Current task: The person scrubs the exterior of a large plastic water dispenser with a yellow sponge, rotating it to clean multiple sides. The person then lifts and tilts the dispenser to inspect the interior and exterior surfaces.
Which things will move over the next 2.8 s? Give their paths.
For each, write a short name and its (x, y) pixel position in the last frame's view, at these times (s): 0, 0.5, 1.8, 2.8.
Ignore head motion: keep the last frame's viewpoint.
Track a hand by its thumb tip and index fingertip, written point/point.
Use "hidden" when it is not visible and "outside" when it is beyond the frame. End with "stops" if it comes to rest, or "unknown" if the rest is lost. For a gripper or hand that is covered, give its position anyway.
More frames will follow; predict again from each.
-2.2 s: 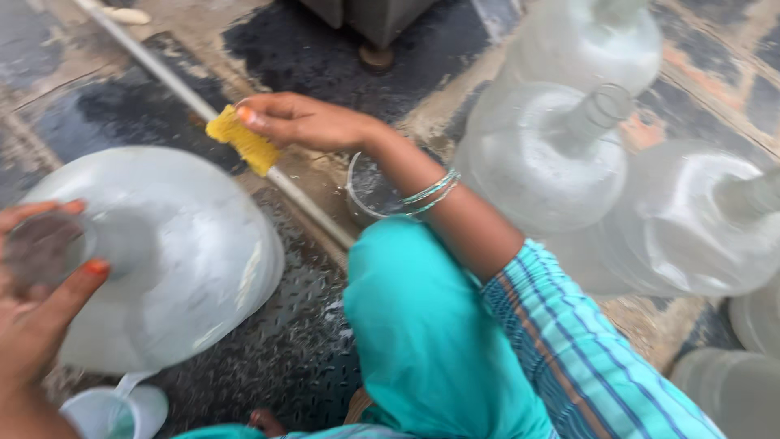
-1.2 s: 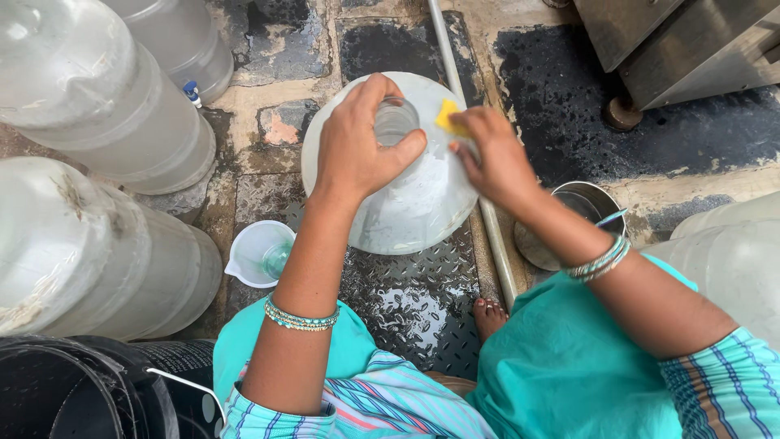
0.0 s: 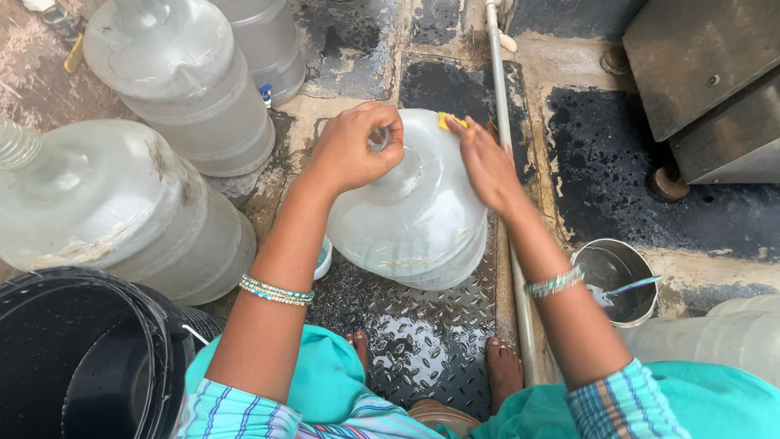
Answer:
large translucent plastic water jug: (408, 201) (399, 194) (390, 187) (390, 185)
yellow sponge: (452, 122) (418, 210) (447, 159) (486, 206)
left hand: (397, 147)/(392, 142) (383, 136)/(379, 134) (332, 144)/(318, 135) (318, 138)/(307, 135)
right hand: (464, 135)/(447, 124) (396, 277)/(401, 212) (470, 207)/(452, 167) (499, 208)/(492, 198)

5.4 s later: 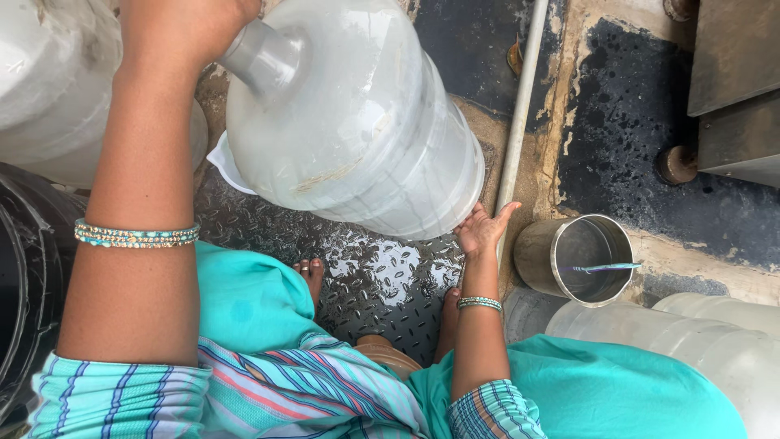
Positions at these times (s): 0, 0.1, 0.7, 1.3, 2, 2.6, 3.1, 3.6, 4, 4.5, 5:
large translucent plastic water jug: hidden (354, 121) (355, 117) (342, 126) (338, 130) (330, 120) (372, 124) (376, 121) (383, 111) (390, 117) (395, 136)
yellow sponge: hidden hidden (484, 185) (431, 72) (418, 26) (387, 64) (312, 187) (490, 182) (424, 157) (490, 206) (444, 142)
right hand: (519, 206)/(463, 195) (522, 194)/(479, 191) (468, 186)/(483, 177) (477, 84)/(441, 63) (476, 54)/(423, 23) (357, 106)/(365, 55) (255, 274)/(275, 182) (489, 193)/(497, 178) (412, 235)/(439, 164) (533, 217)/(479, 193) (438, 229)/(429, 144)

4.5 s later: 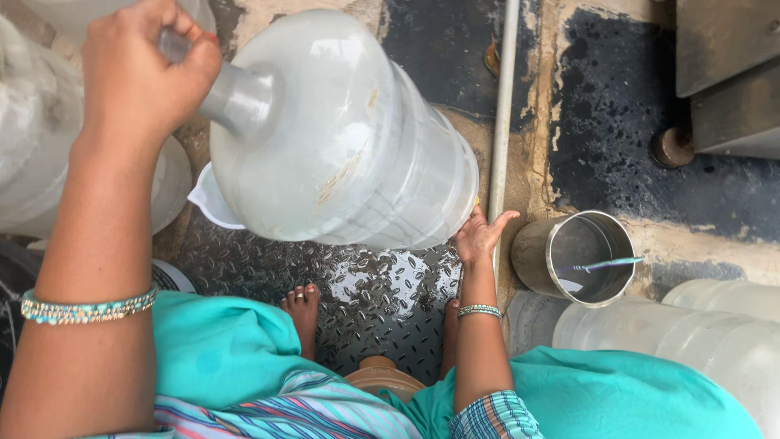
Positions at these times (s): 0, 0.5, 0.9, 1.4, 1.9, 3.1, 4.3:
large translucent plastic water jug: (341, 137) (354, 154) (358, 151) (354, 146) (347, 150) (360, 172) (348, 169)
yellow sponge: (474, 207) (393, 159) (497, 199) (418, 183) (354, 206) (428, 168) (313, 231)
left hand: (201, 46)/(193, 42) (204, 42)/(184, 40) (193, 42)/(175, 50) (191, 38)/(174, 47) (187, 35)/(172, 42) (279, 87)/(242, 63) (258, 55)/(238, 51)
right hand: (517, 215)/(462, 195) (392, 251)/(383, 161) (513, 199)/(517, 193) (392, 236)/(422, 183) (321, 279)/(354, 210) (415, 252)/(447, 165) (270, 316)/(293, 236)

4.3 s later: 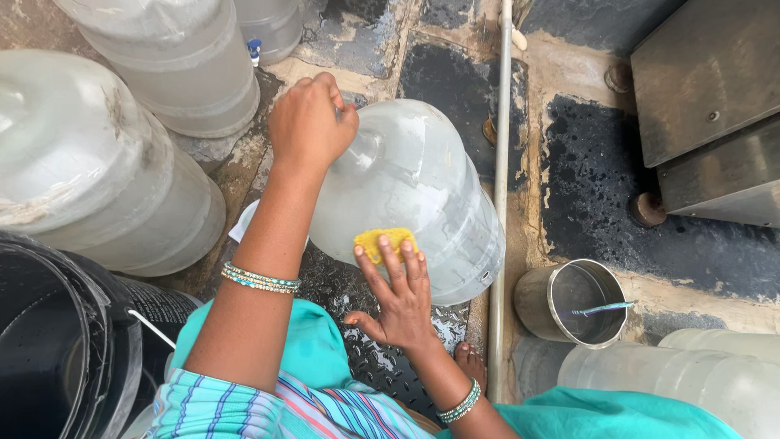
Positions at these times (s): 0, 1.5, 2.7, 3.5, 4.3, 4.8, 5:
large translucent plastic water jug: (408, 198) (430, 194) (415, 194) (413, 189) (412, 181) (417, 183) (412, 196)
yellow sponge: (385, 244) (472, 176) (515, 251) (474, 192) (445, 223) (496, 242) (510, 247)
left hand: (349, 110)/(336, 107) (361, 120)/(349, 113) (336, 113)/(322, 110) (340, 111)/(328, 112) (337, 104)/(325, 100) (356, 111)/(327, 84) (357, 107)/(319, 87)
right hand: (348, 314)/(368, 247) (496, 239)/(472, 180) (522, 246)/(514, 244) (470, 255)/(469, 194) (405, 284)/(433, 232) (528, 262)/(485, 251) (549, 247)/(507, 240)

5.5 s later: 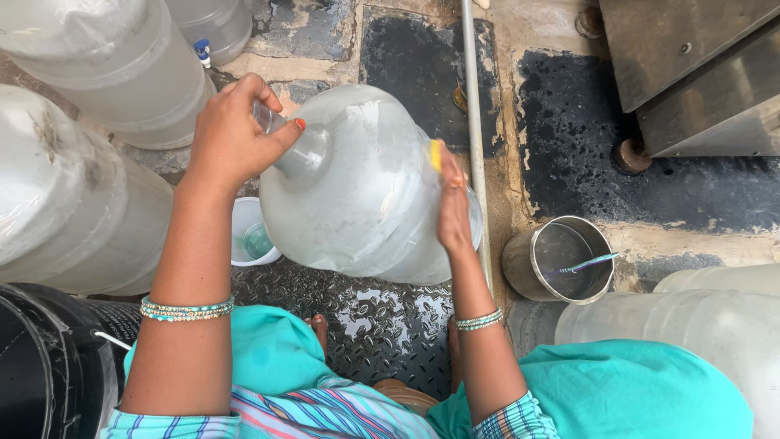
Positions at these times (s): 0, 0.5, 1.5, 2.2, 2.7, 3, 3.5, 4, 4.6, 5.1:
large translucent plastic water jug: (366, 185) (364, 186) (355, 190) (353, 193) (380, 160) (382, 158) (376, 158) (376, 161) (375, 172) (372, 170)
yellow sponge: (435, 155) (401, 169) (381, 101) (349, 112) (529, 174) (564, 235) (587, 236) (424, 142) (435, 142) (486, 217)
left hand: (299, 128)/(269, 110) (294, 129)/(266, 115) (301, 124)/(277, 112) (311, 112)/(301, 109) (297, 95)/(284, 97) (297, 95)/(282, 98) (295, 92)/(281, 95) (290, 100)/(276, 98) (290, 113)/(279, 107) (288, 110)/(273, 104)
right hand: (459, 185)/(447, 145) (404, 236)/(401, 168) (385, 107)/(381, 99) (328, 138)/(337, 108) (548, 173)/(539, 171) (576, 223)/(582, 229) (597, 237)/(599, 241) (432, 170)/(424, 151) (456, 167)/(441, 140) (507, 207)/(489, 205)

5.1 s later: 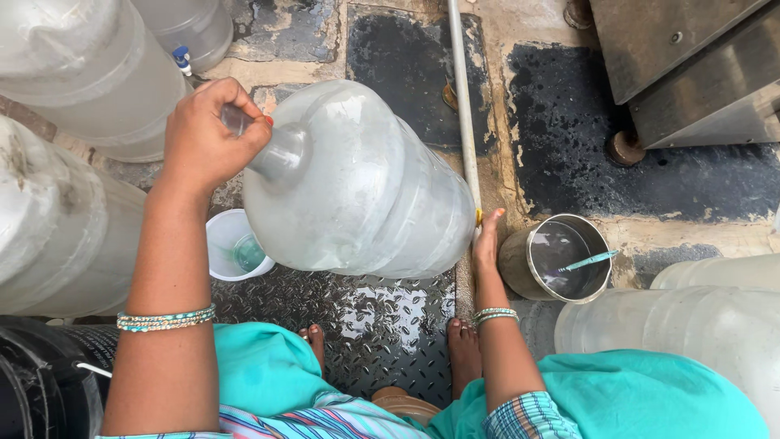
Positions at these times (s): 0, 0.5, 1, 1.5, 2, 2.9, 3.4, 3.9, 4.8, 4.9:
large translucent plastic water jug: (356, 180) (354, 172) (353, 173) (349, 175) (348, 177) (334, 172) (334, 171) (334, 182) (346, 161) (345, 156)
yellow sponge: (479, 217) (401, 183) (384, 198) (442, 212) (462, 213) (359, 187) (338, 246) (358, 91) (457, 192) (423, 185)
left hand: (263, 123)/(247, 117) (251, 122)/(237, 120) (258, 119)/(243, 116) (252, 118)/(238, 117) (272, 146)/(245, 115) (288, 125)/(255, 108) (278, 121)/(244, 106) (302, 119)/(280, 109) (280, 123)/(254, 114) (275, 119)/(249, 110)
right hand: (499, 207)/(481, 204) (407, 236)/(418, 180) (366, 277)/(394, 204) (425, 243)/(441, 202) (466, 227)/(468, 199) (319, 256)/(341, 188) (305, 302)/(307, 242) (334, 121)/(350, 78) (456, 210)/(471, 176) (409, 251)/(429, 189)

